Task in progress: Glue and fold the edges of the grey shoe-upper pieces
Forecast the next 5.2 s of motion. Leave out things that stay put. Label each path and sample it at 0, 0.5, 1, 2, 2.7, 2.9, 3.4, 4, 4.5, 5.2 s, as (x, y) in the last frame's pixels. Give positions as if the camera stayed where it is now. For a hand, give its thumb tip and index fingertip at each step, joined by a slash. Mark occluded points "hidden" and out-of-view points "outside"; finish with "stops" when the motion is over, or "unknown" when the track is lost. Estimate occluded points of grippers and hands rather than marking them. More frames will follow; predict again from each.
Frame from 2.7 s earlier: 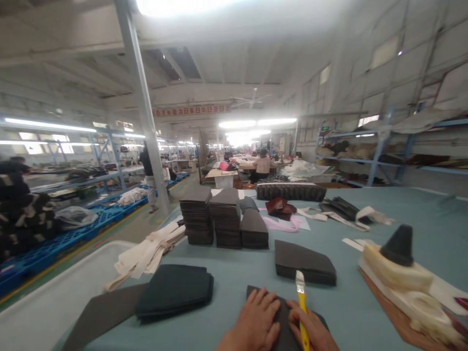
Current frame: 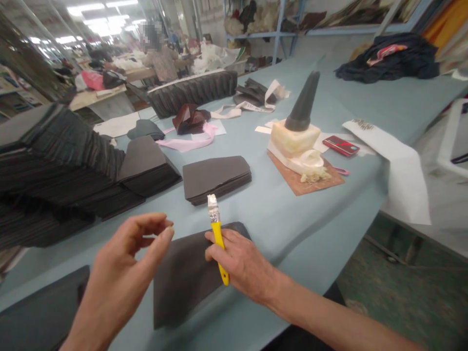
yellow-handled glue brush: (217, 237) (228, 237) (233, 238) (230, 236) (166, 276) (114, 307) (106, 301) (114, 324) (214, 243) (254, 229)
dark blue-grey shoe-upper piece: (42, 314) (42, 314) (42, 314) (42, 314) (50, 331) (90, 322) (149, 306) (181, 305) (195, 275) (219, 252)
left hand: (168, 234)/(163, 225) (203, 196)/(200, 183) (201, 191)/(201, 185) outside/(26, 348) outside outside outside outside/(122, 343) (114, 334)/(111, 320) (168, 296)/(145, 318)
right hand: (219, 253)/(207, 258) (221, 250)/(214, 254) (225, 252)/(216, 256) (218, 256)/(219, 258) (150, 307)/(161, 302) outside/(97, 339) (93, 325)/(84, 344) (112, 336)/outside (203, 258)/(210, 265) (241, 241)/(250, 243)

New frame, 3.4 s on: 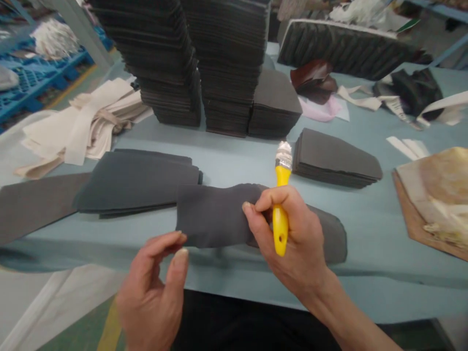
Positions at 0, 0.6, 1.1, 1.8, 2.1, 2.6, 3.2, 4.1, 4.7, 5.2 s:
yellow-handled glue brush: (282, 195) (357, 228) (415, 223) (401, 233) (395, 232) (390, 233) (388, 234) (385, 232) (382, 231) (386, 233)
dark blue-grey shoe-upper piece: (223, 214) (258, 236) (285, 224) (300, 223) (298, 222) (295, 220) (285, 215) (286, 216) (283, 215) (294, 222)
left hand: (183, 245)/(179, 235) (209, 234)/(212, 226) (254, 222)/(230, 207) (269, 223)/(242, 223) (267, 224)/(242, 225) (265, 221)/(242, 224) unknown
right hand: (246, 204)/(257, 215) (303, 229)/(320, 249) (358, 223)/(374, 235) (354, 230)/(374, 240) (347, 230)/(370, 241) (348, 231)/(365, 240) (349, 233)/(366, 241) (346, 233)/(362, 240) (339, 234)/(358, 239) (343, 240)/(360, 243)

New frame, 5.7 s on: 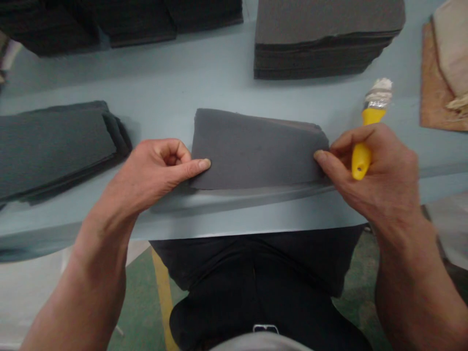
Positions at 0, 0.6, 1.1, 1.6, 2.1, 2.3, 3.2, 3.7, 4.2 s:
yellow-handled glue brush: (370, 128) (375, 127) (389, 129) (390, 122) (395, 121) (409, 112) outside outside outside
dark blue-grey shoe-upper piece: (258, 151) (253, 154) (238, 159) stops
left hand: (212, 165)/(181, 173) (206, 160)/(183, 172) (204, 54)/(177, 87) (280, 6)/(241, 27) (270, 6)/(236, 32) (265, 2)/(234, 24) outside/(241, 21) outside (270, 54)/(257, 21)
right hand: (316, 156)/(335, 155) (317, 152)/(337, 151) (338, 143)/(348, 149) (343, 135)/(351, 138) (347, 133)/(355, 134) (366, 124)/(368, 127) outside (389, 4)/(369, 11) outside/(368, 7)

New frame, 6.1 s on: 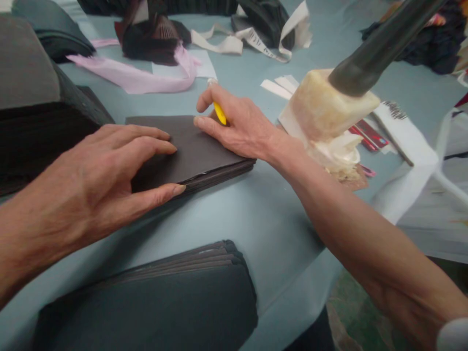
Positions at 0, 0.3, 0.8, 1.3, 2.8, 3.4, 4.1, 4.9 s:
yellow-handled glue brush: (216, 103) (219, 103) (217, 110) (217, 113) (120, 38) (144, 45) (111, 39) (149, 43)
left hand: (180, 195)/(173, 152) (198, 189)/(181, 142) (206, 186)/(188, 146) (197, 187)/(190, 149) (184, 170)/(196, 164) (184, 169)/(195, 166) (179, 163)/(191, 152) (180, 168)/(192, 153)
right hand: (194, 121)/(198, 114) (198, 125)/(199, 115) (198, 135)/(200, 118) (201, 135)/(199, 123) outside/(126, 72) (85, 29)/(149, 81) (29, 11)/(114, 75) (84, 25)/(144, 78)

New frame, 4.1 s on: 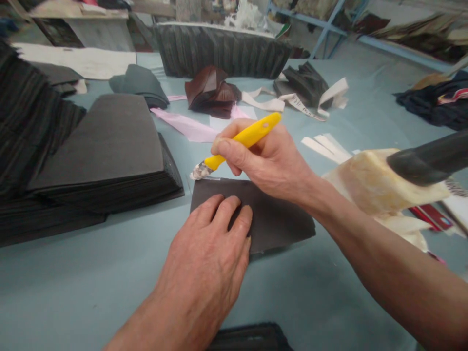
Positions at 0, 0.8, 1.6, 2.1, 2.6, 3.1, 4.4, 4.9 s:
yellow-handled glue brush: (235, 145) (260, 147) (319, 156) (315, 154) (334, 154) (349, 164) (340, 163) (411, 184)
left hand: (246, 230)/(250, 212) (244, 232)/(248, 210) (242, 236)/(246, 208) (240, 235)/(246, 207) (242, 237)/(247, 209) (247, 238)/(250, 209) (247, 240)/(248, 211) (255, 241)/(248, 210)
right hand: (202, 141)/(218, 159) (229, 145)/(239, 161) (293, 157)/(289, 168) (293, 146)/(283, 164) (313, 146)/(295, 165) (332, 160)/(313, 173) (321, 158)/(306, 172) (374, 182)/(370, 191)

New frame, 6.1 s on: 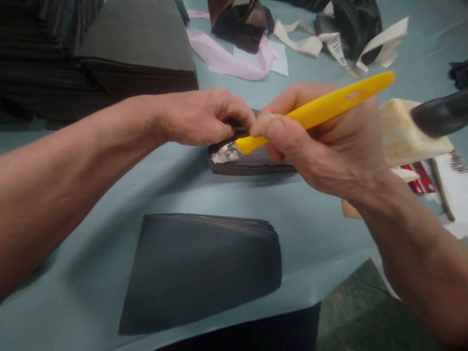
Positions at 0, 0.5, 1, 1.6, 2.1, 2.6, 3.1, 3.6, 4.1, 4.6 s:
yellow-handled glue brush: (296, 120) (341, 116) (336, 132) (403, 136) (435, 137) (441, 111) (383, 127) (400, 124) outside (458, 157)
right hand: (241, 118)/(259, 143) (271, 121)/(277, 141) (296, 125)/(294, 151) (374, 125)/(353, 149) (420, 122)/(387, 149) (406, 98)/(366, 135) (364, 113)/(330, 143) (394, 106)/(343, 140) (434, 114)/(414, 143) (433, 136)/(401, 159)

